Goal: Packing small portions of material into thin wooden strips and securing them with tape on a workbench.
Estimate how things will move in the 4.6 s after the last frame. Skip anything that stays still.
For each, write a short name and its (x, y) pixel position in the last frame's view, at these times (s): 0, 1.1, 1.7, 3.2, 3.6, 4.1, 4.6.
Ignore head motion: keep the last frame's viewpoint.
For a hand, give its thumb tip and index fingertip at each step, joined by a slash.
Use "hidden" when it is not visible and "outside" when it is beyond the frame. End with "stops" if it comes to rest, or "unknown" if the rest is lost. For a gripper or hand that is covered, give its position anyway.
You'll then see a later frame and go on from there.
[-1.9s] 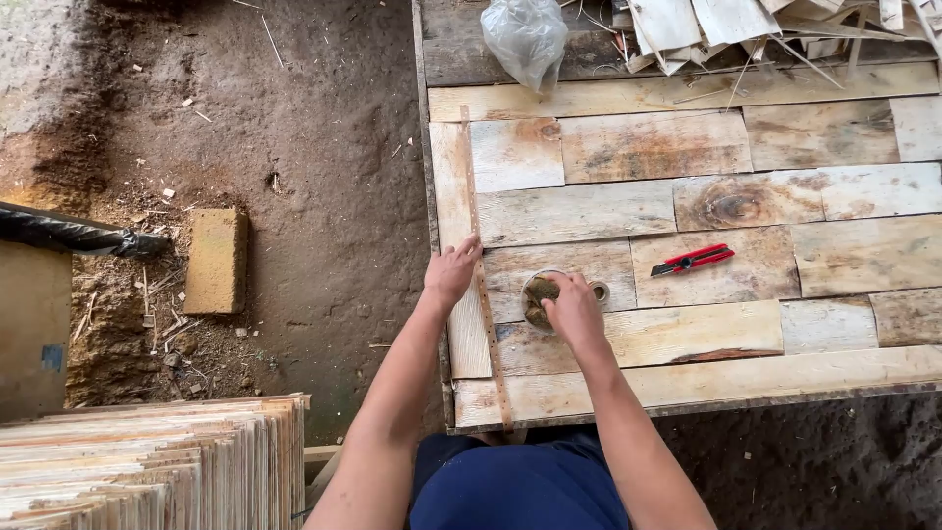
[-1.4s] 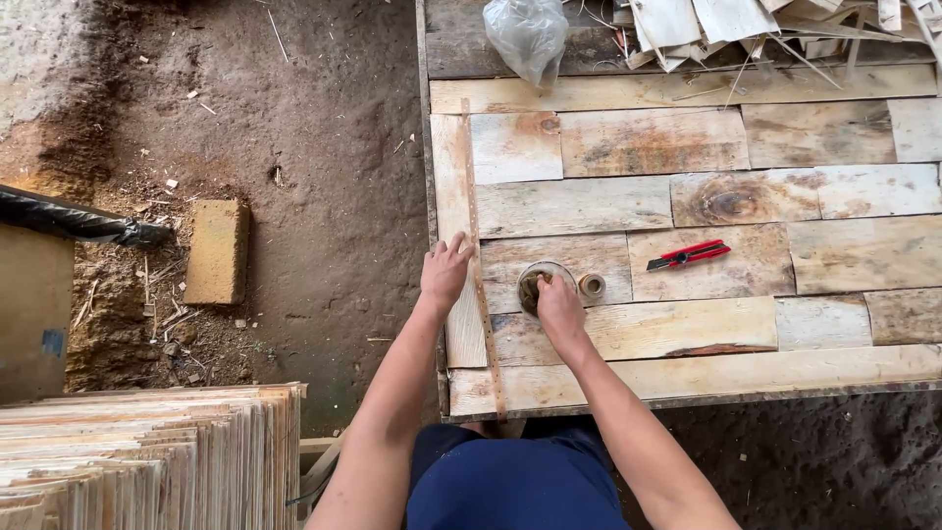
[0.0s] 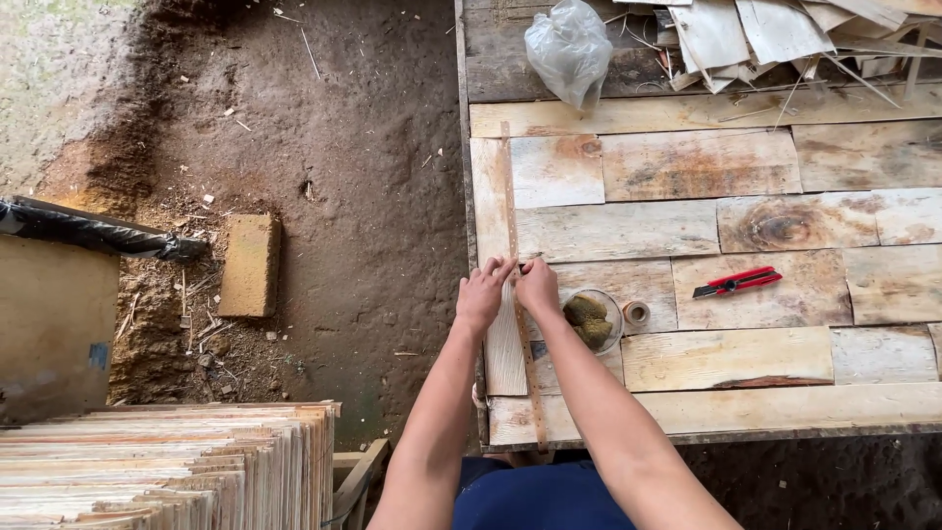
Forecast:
left hand: (489, 289)/(514, 263) (491, 294)/(517, 272) (492, 295)/(516, 274) (503, 314)/(519, 290) (504, 316)/(520, 291) (503, 325)/(521, 303) (501, 327)/(519, 301)
right hand: (513, 278)/(524, 276) (515, 303)/(513, 314) (517, 313)/(513, 327) (511, 332)/(520, 337) (555, 323)/(555, 323) (579, 344)/(576, 301) (584, 313)/(582, 319)

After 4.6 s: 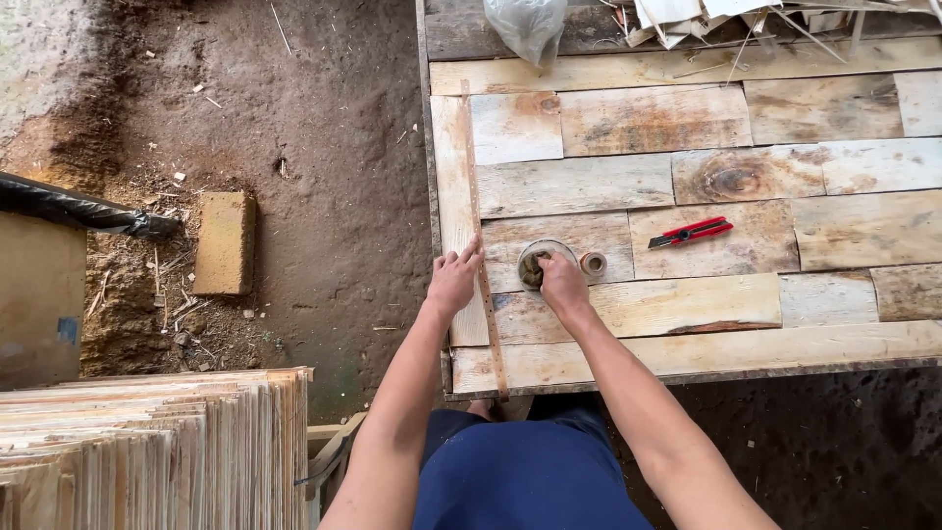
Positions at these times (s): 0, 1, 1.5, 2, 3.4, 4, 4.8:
left hand: (465, 281)/(482, 255) (462, 272)/(471, 228) (453, 267)/(476, 228) (457, 275)/(483, 254) (475, 301)/(477, 258) (481, 356)/(475, 291) (480, 318)/(475, 286)
right hand: (544, 264)/(544, 272) (476, 258)/(481, 248) (474, 263)/(476, 269) (477, 269)/(472, 279) (480, 310)/(485, 323) (483, 322)/(483, 326) (488, 331)/(488, 334)

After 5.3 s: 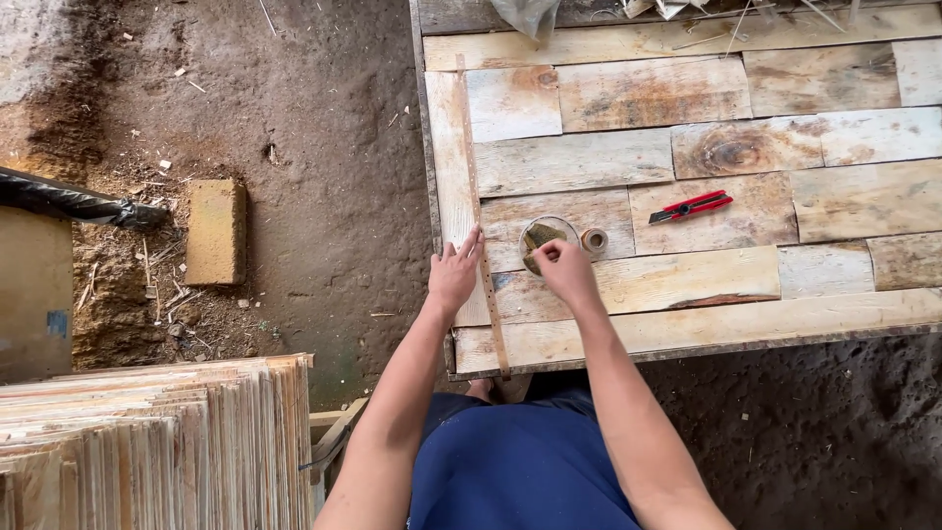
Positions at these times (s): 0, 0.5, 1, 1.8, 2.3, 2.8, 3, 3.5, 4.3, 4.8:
left hand: (465, 268)/(481, 237) (465, 270)/(483, 253) (469, 275)/(483, 251) (468, 284)/(486, 268) (472, 285)/(487, 262) (465, 294)/(484, 267) (467, 306)/(483, 273) (466, 310)/(482, 274) (464, 274)/(466, 258) (462, 271)/(465, 264)
right hand: (531, 260)/(532, 261) (543, 262)/(547, 235) (541, 260)/(544, 238) (542, 261)/(543, 240) (540, 262)/(540, 240) (539, 266)/(542, 239) (545, 260)/(544, 238) (552, 251)/(543, 249) (483, 273)/(491, 257) (480, 269)/(495, 257)

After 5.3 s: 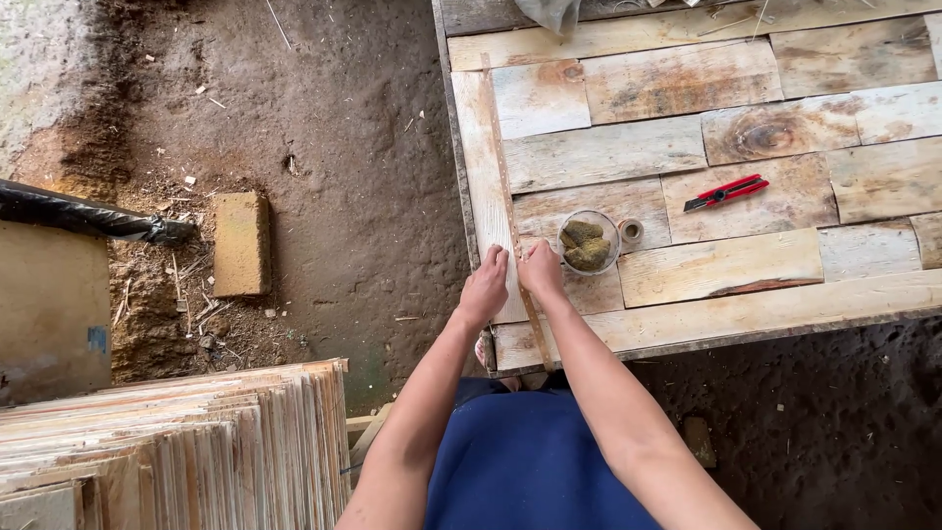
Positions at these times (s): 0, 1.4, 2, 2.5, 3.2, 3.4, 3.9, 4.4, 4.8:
right hand: (516, 262)/(528, 258) (517, 295)/(519, 299) (572, 261)/(582, 223) (578, 262)/(574, 229) (578, 252)/(575, 233) (566, 238)/(563, 225) (510, 267)/(525, 253) (509, 269)/(519, 272) (514, 276)/(516, 279)

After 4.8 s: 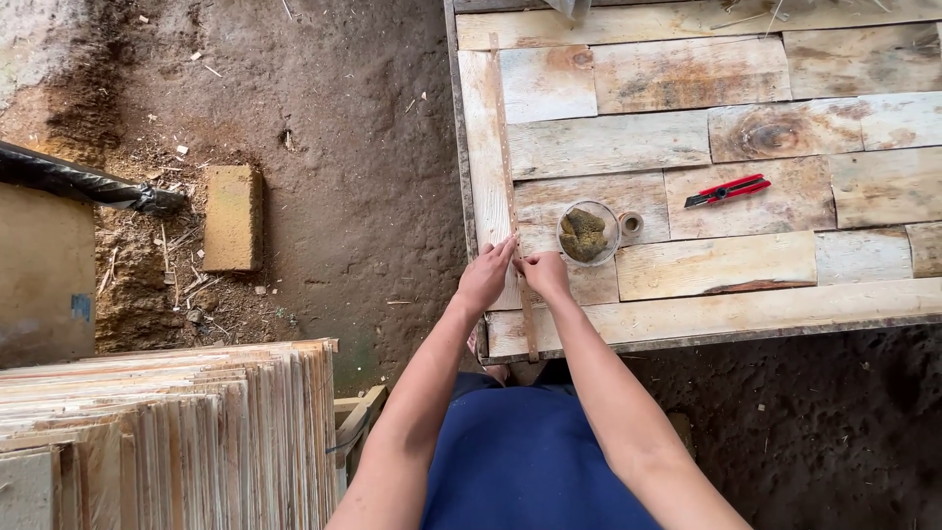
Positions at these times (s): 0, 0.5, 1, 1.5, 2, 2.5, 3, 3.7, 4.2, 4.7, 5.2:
left hand: (497, 267)/(516, 243) (494, 270)/(514, 244) (503, 279)/(521, 262) (503, 283)/(521, 266) (500, 287)/(520, 271) (502, 287)/(520, 272) (503, 272)/(521, 246) (495, 288)/(520, 268) (497, 295)/(522, 272) (500, 299)/(523, 277) (499, 306)/(518, 275)
right hand: (513, 264)/(514, 267) (511, 280)/(514, 284) (514, 288)/(516, 295) (514, 289)/(516, 300) (516, 289)/(517, 296) (515, 289)/(516, 293) (515, 290)/(516, 296) (516, 293)/(517, 298) (518, 305)/(521, 309) (578, 247)/(576, 245) (572, 253)/(577, 218)

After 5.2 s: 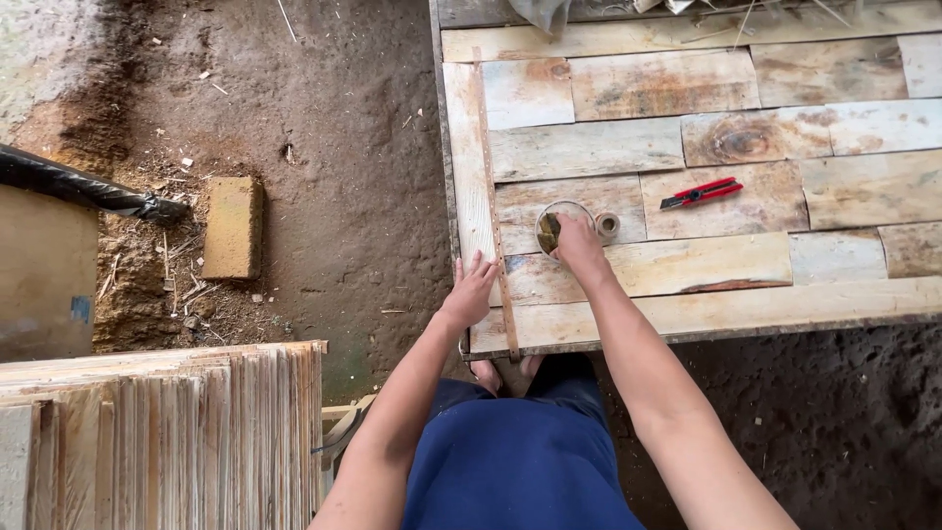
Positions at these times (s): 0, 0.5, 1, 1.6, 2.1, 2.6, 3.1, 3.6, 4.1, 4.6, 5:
left hand: (480, 303)/(499, 273) (489, 302)/(500, 271) (484, 305)/(501, 273) (474, 294)/(492, 267) (472, 294)/(490, 269) (476, 290)/(498, 274) (478, 294)/(501, 277) (482, 300)/(503, 280) (484, 309)/(505, 290) (482, 312)/(504, 296) (482, 317)/(504, 299)
right hand: (551, 252)/(556, 219) (568, 236)/(558, 232) (567, 239)/(558, 232) (503, 282)/(512, 278) (498, 278)/(504, 275) (499, 279)/(497, 286) (495, 299)/(498, 298) (502, 312)/(503, 313) (500, 312)/(501, 316) (504, 319)/(506, 321) (508, 323)/(514, 325)

